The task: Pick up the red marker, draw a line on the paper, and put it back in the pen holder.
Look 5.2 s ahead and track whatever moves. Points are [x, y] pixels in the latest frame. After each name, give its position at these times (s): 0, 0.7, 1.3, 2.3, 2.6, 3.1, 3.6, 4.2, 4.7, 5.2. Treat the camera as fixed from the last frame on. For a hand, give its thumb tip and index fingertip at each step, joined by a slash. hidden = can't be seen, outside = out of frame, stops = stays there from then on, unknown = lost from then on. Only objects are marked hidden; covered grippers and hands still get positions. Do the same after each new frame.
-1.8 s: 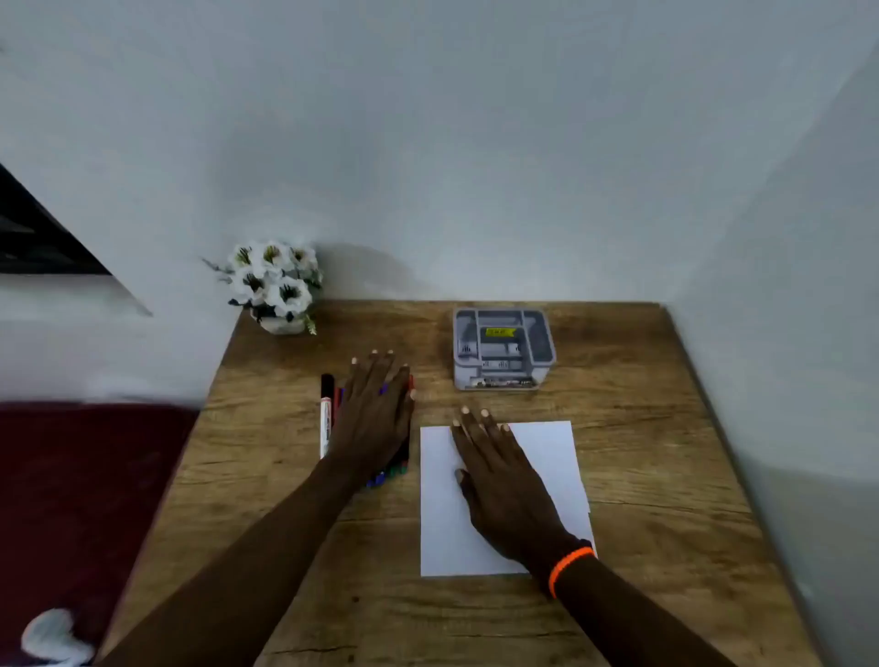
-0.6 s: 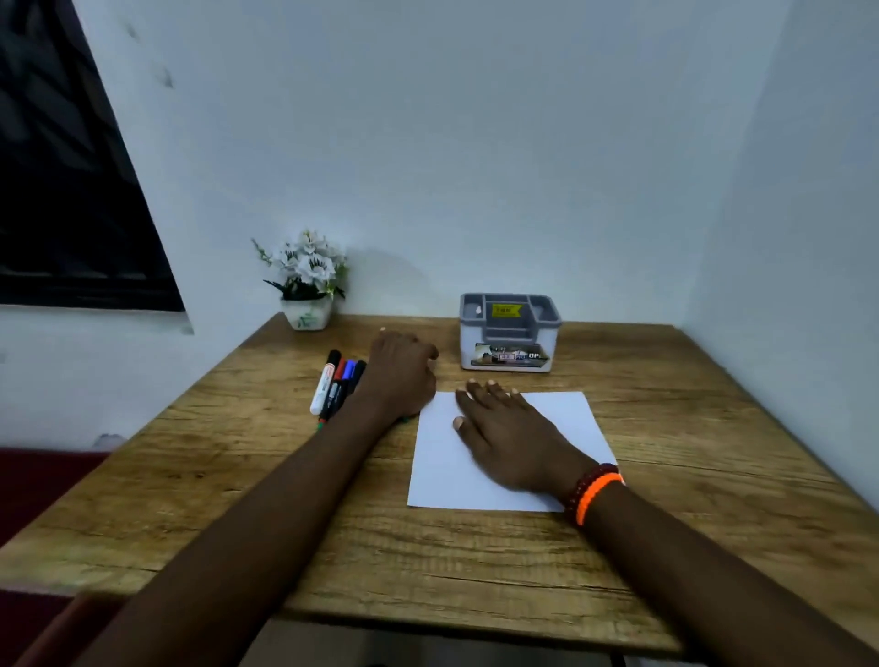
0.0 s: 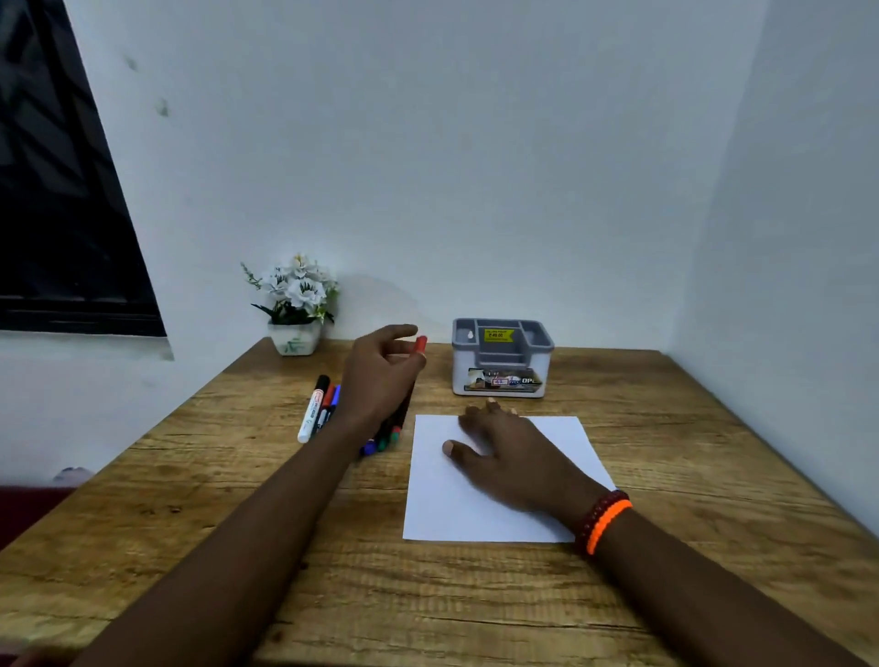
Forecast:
red marker with black barrel: [407, 395] [472, 379] [461, 385] [470, 377] [461, 370] stops
red marker cap: [419, 347] [444, 361] [401, 360] hidden hidden hidden hidden hidden [384, 393] [385, 393]
left hand: [420, 357]/[420, 328] [455, 362]/[444, 365] [394, 336]/[405, 331] [406, 381]/[397, 385] [407, 386]/[399, 386] [420, 431]/[405, 392] [421, 437]/[408, 398] [421, 437]/[410, 398] [423, 438]/[417, 407] [423, 438]/[419, 413]
right hand: [448, 441]/[459, 418] [459, 374]/[446, 381] [458, 393]/[456, 367] [436, 394]/[430, 404] [432, 394]/[436, 406] [432, 393]/[437, 407] [430, 401]/[431, 411] [431, 399]/[434, 410] stops

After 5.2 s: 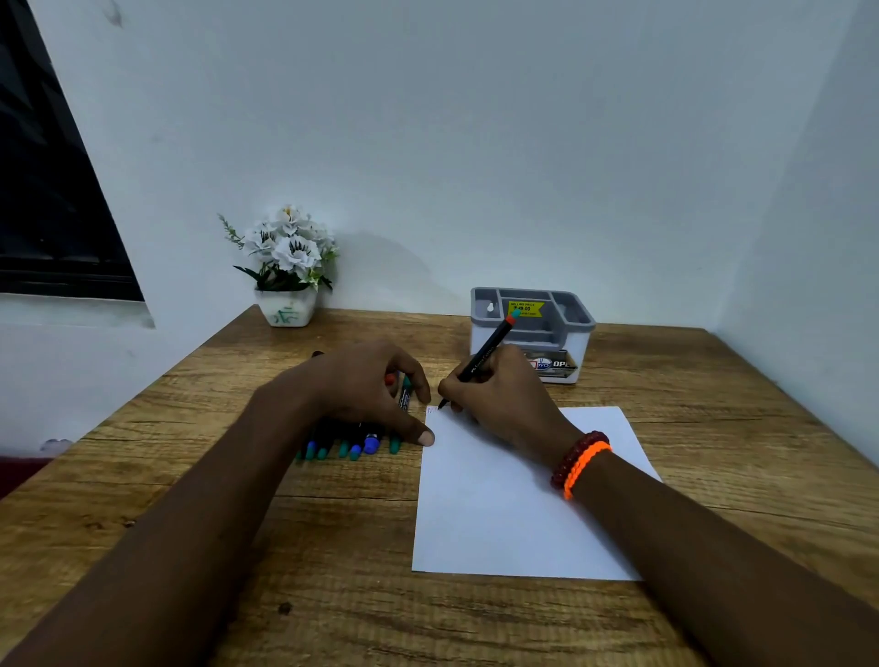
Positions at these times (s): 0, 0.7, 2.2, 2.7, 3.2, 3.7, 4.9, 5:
red marker with black barrel: [481, 358] [484, 356] [494, 357] [497, 358] [500, 356] [503, 356] [518, 352] [525, 344]
red marker cap: [390, 378] [391, 380] [390, 380] [390, 380] [390, 379] [390, 379] [393, 371] [398, 351]
left hand: [436, 435]/[431, 401] [436, 434]/[436, 402] [435, 435]/[435, 404] [436, 435]/[435, 404] [437, 435]/[435, 404] [438, 436]/[435, 403] [438, 410]/[435, 389] [428, 355]/[438, 353]
right hand: [446, 384]/[452, 394] [446, 383]/[456, 394] [453, 383]/[469, 396] [457, 383]/[473, 396] [460, 383]/[475, 392] [463, 381]/[478, 393] [476, 372]/[489, 391] [484, 363]/[490, 384]

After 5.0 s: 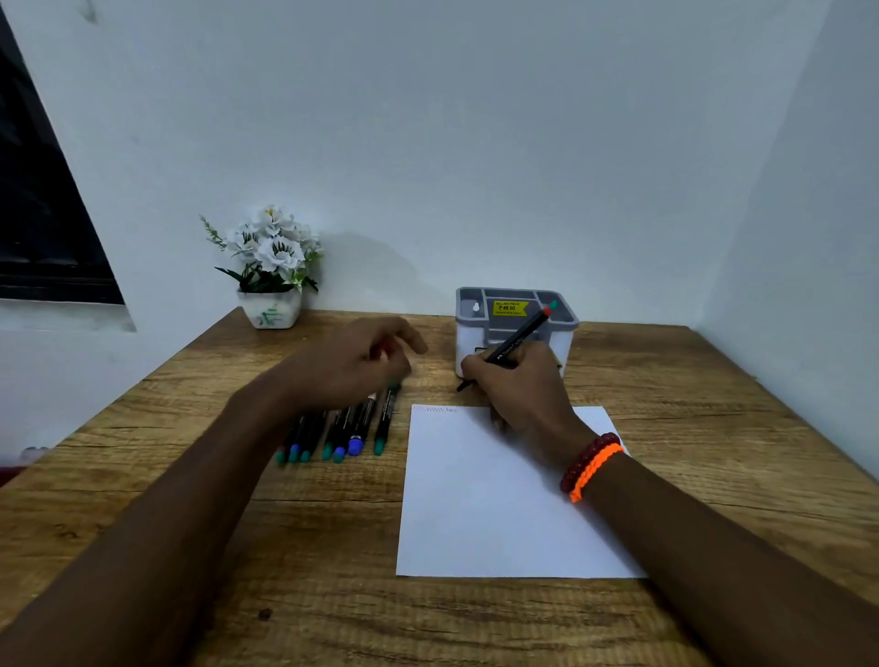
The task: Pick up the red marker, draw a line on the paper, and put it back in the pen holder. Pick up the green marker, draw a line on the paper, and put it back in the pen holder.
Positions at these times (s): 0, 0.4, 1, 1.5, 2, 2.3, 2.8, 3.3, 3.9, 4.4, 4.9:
red marker with black barrel: [510, 344] [527, 330] [530, 322] [524, 325] [500, 340] [498, 340] [460, 353] [456, 368] [472, 257] [466, 287] [466, 287]
red marker cap: [382, 352] [406, 317] [432, 322] [437, 329] [447, 344] [446, 344] [424, 317] [457, 316] [472, 214] [467, 257] [467, 259]
left hand: [412, 355]/[422, 354] [413, 329]/[406, 290] [431, 330]/[425, 315] [434, 339]/[428, 324] [445, 353]/[440, 337] [446, 354]/[441, 339] [423, 319]/[407, 294] [426, 311]/[420, 313] [424, 346]/[416, 353] [420, 348]/[412, 355] [402, 351]/[384, 351]
right hand: [469, 363]/[475, 384] [491, 336]/[482, 351] [504, 319]/[487, 324] [501, 321]/[490, 326] [473, 337]/[476, 341] [471, 337]/[472, 343] [468, 368]/[478, 373] [446, 364]/[458, 299] [467, 237]/[466, 199] [463, 279]/[464, 227] [444, 415]/[455, 411]

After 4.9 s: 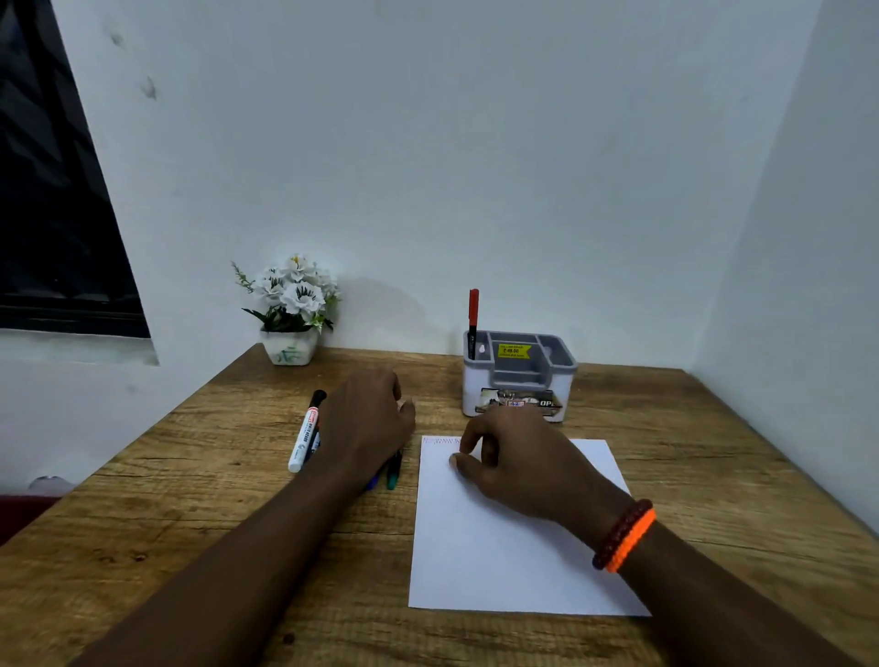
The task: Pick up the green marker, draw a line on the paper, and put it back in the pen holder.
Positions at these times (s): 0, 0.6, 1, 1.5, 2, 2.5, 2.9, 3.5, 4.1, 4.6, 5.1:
green marker with black barrel: [394, 468] [412, 444] [407, 424] [510, 422] [525, 432] [528, 436] [529, 428] [546, 415] [523, 410] stops
green marker cap: hidden [415, 408] [415, 370] [466, 363] [470, 383] [466, 381] [453, 400] [434, 426] [436, 431] stops
left hand: [413, 390]/[397, 389] [427, 401]/[406, 403] [415, 373]/[406, 398] [465, 372]/[471, 391] [464, 366]/[467, 378] [457, 363]/[464, 372] [418, 357]/[431, 385] [461, 461]/[457, 437] stops
right hand: [453, 452]/[463, 449] [443, 467]/[452, 465] [457, 435]/[471, 449] [479, 385]/[459, 405] [477, 390]/[466, 407] [475, 390]/[464, 406] [493, 408]/[500, 371] [495, 394]/[489, 403] [485, 420]/[487, 432] stops

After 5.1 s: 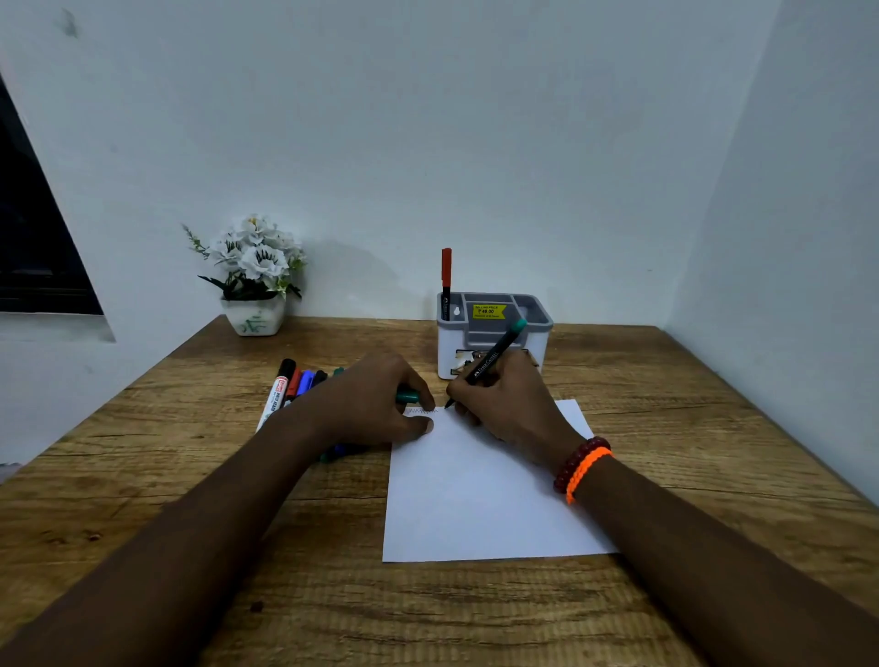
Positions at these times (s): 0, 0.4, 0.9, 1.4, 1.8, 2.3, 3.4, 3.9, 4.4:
green marker with black barrel: [488, 362] [488, 361] [490, 361] [499, 359] [502, 365] [501, 365] [507, 365] stops
left hand: [433, 419]/[436, 403] [431, 420]/[436, 405] [432, 421]/[435, 405] [432, 421]/[435, 405] [433, 420]/[434, 406] [446, 434]/[436, 405] stops
right hand: [457, 386]/[463, 395] [456, 386]/[465, 396] [457, 383]/[469, 391] [466, 377]/[471, 393] [465, 386]/[480, 399] [464, 385]/[481, 394] [469, 386]/[482, 394] [468, 383]/[481, 387] [472, 382]/[488, 393]

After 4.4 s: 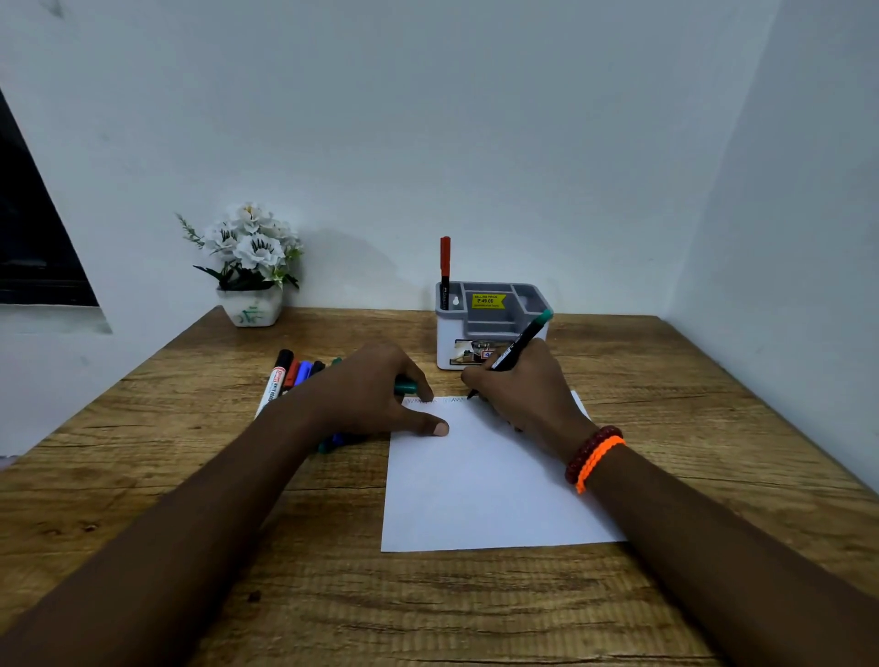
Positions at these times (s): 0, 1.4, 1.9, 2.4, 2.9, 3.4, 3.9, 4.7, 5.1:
green marker with black barrel: [512, 352] [520, 351] [523, 351] [527, 352] [530, 350] [544, 330] [545, 327] [507, 340] [507, 341]
green marker cap: [405, 388] [406, 388] [406, 388] [405, 388] [405, 388] [414, 350] [450, 341] [456, 349] [459, 352]
left hand: [446, 423]/[434, 395] [446, 426]/[434, 397] [446, 426]/[433, 398] [447, 426]/[434, 398] [446, 426]/[434, 397] [429, 354]/[446, 353] [436, 339]/[435, 326] [449, 362]/[445, 342] [447, 364]/[447, 344]
right hand: [471, 372]/[487, 383] [479, 371]/[490, 378] [482, 371]/[494, 380] [485, 371]/[499, 377] [491, 370]/[497, 376] [497, 345]/[498, 356] [519, 323]/[495, 328] [475, 339]/[481, 342] [471, 341]/[473, 343]

